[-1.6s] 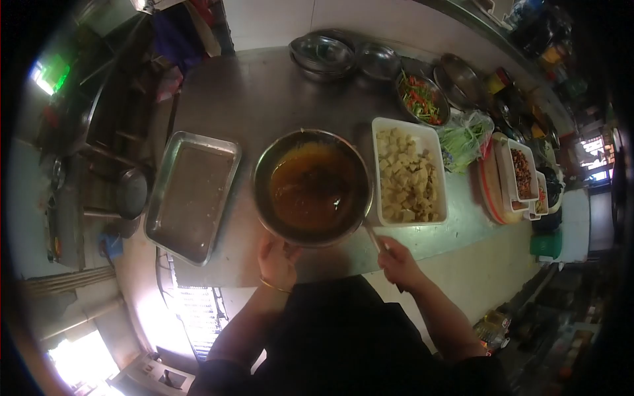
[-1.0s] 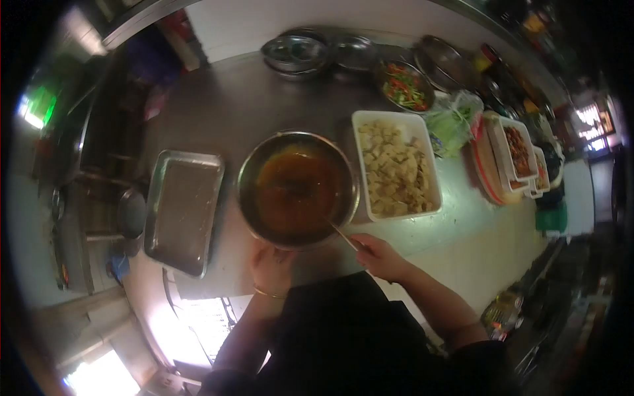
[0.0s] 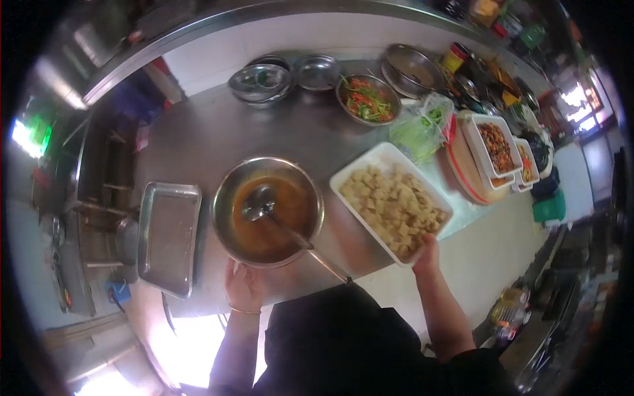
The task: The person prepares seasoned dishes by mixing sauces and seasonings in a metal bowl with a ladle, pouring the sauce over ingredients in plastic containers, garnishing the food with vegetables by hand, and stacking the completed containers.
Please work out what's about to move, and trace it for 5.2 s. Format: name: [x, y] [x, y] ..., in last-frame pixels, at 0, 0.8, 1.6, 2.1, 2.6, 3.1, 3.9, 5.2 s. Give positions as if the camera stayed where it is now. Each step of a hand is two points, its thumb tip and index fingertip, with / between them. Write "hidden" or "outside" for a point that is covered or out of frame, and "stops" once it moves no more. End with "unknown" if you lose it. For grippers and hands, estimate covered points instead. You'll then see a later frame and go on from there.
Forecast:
large steel mixing bowl: [267, 212] [267, 212] [267, 212] [267, 212] [273, 210] [273, 209] [265, 196] [273, 174]
metal ladle: [292, 235] [292, 235] [292, 235] [292, 235] [292, 235] [274, 236] [276, 198] [292, 176]
white plastic tofu tray: [391, 204] [304, 155] [329, 162] [365, 159] [354, 183] stops
pile of tofu cubes: [393, 207] [261, 187] [248, 203] [248, 203] [248, 203] [248, 203] [241, 192] [257, 170]
left hand: [239, 265]/[233, 256] [218, 148]/[247, 146] [239, 207]/[239, 197] [243, 232]/[247, 222] [256, 257]/[265, 251] [258, 255]/[264, 246] [243, 248]/[243, 229] [258, 225]/[259, 205]
right hand: [426, 234]/[418, 224] [351, 185]/[350, 151] [414, 195]/[420, 177] [422, 203]/[429, 187] [372, 247]/[368, 250] [308, 282]/[299, 256] [331, 242]/[314, 224] [347, 213]/[328, 199]

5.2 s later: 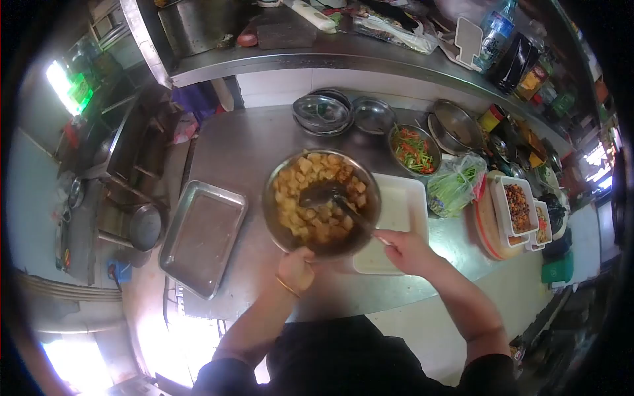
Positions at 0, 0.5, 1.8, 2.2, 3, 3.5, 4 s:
large steel mixing bowl: [321, 203] [304, 192] [337, 196] [329, 196] [326, 202] [312, 197] [341, 198]
metal ladle: [349, 210] [336, 230] [363, 231] [367, 234] [329, 223] [343, 226] [390, 226]
pile of tofu cubes: [318, 197] [308, 193] [337, 200] [327, 200] [334, 209] [319, 205] [350, 205]
left hand: [304, 247]/[306, 229] [297, 237]/[297, 220] [317, 239]/[319, 220] [314, 237]/[312, 213] [305, 246]/[301, 221] [304, 234]/[301, 213] [325, 243]/[324, 222]
right hand: [390, 250]/[377, 235] [387, 261]/[373, 246] [406, 270]/[394, 252] [413, 271]/[401, 255] [383, 262]/[369, 244] [394, 265]/[383, 248] [425, 261]/[412, 242]

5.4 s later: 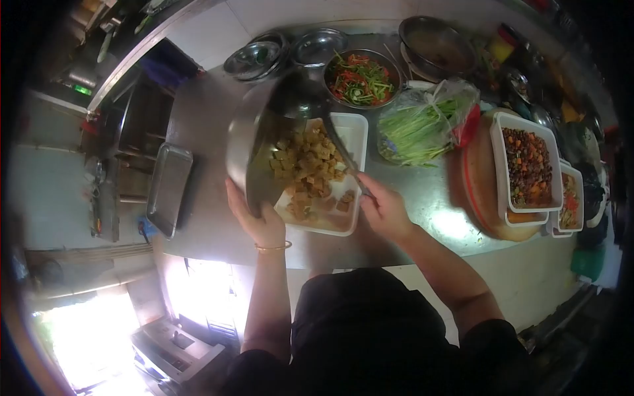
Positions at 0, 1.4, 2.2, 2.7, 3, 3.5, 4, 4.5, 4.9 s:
large steel mixing bowl: [269, 144] [258, 143] [255, 140] [263, 145] [232, 125] [230, 152] [229, 138] stops
metal ladle: [335, 139] [322, 158] [338, 148] [349, 197] [351, 199] [226, 156] stops
handful of red and green vegetable strips: hidden hidden hidden hidden hidden hidden [380, 98] [391, 85] [348, 157]
left hand: [262, 207]/[227, 181] [266, 227]/[240, 210] [263, 231]/[231, 219] [248, 219]/[233, 203] [242, 195]/[228, 181] [219, 195]/[224, 186] [205, 183]/[221, 177] [264, 204]/[274, 204] [276, 217]/[283, 208]
right hand: [362, 198]/[356, 176] [392, 230]/[382, 206] [401, 237]/[394, 206] [409, 262]/[397, 236] [398, 259]/[387, 233] [304, 111]/[312, 97] [345, 87]/[354, 71] [350, 66]/[358, 59] [301, 152]/[305, 140]

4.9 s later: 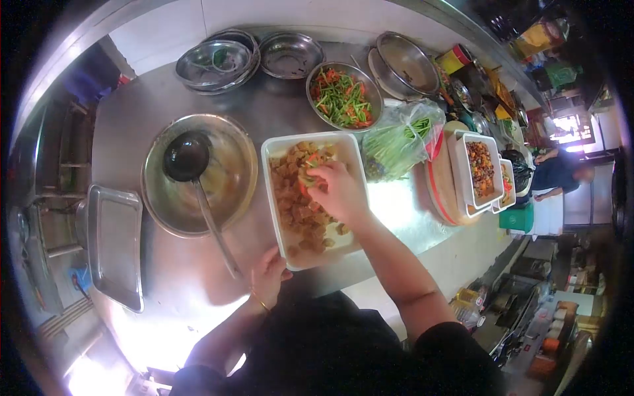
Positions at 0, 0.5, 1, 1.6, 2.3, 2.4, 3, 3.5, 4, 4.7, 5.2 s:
white plastic tofu tray: [315, 199] [315, 199] [315, 199] [359, 222] [499, 174] [498, 172] [495, 167] stops
pile of tofu cubes: [305, 201] [305, 201] [305, 201] [348, 217] [495, 169] [494, 166] stops
handful of red and green vegetable strips: [312, 172] [311, 187] [483, 161] [483, 161] [483, 161] [483, 161] [483, 161] [483, 161] [483, 161] [483, 161] hidden
stacked pair of white trays with food in red sauce: [506, 184] [506, 184] [506, 184] [506, 184] [506, 184] [506, 184] [506, 184] [501, 183] [512, 183] [542, 197] [543, 212]
left hand: [284, 259]/[284, 247] [280, 259]/[281, 247] [273, 237]/[273, 223] [321, 254]/[319, 226] [499, 189]/[494, 170] [498, 185]/[493, 167] [519, 208]/[520, 195] [503, 193]/[498, 189] [509, 198]/[506, 191] [553, 241]/[542, 229] [553, 255]/[541, 254]
right hand: [313, 188]/[315, 173] [323, 224]/[321, 212] [339, 186]/[334, 161] [407, 225]/[406, 215] [515, 173]/[512, 168] [513, 171]/[509, 167] [528, 177]/[528, 173] [510, 185]/[503, 183] [522, 185]/[516, 182] [554, 169]/[544, 164] [555, 177]/[543, 173]

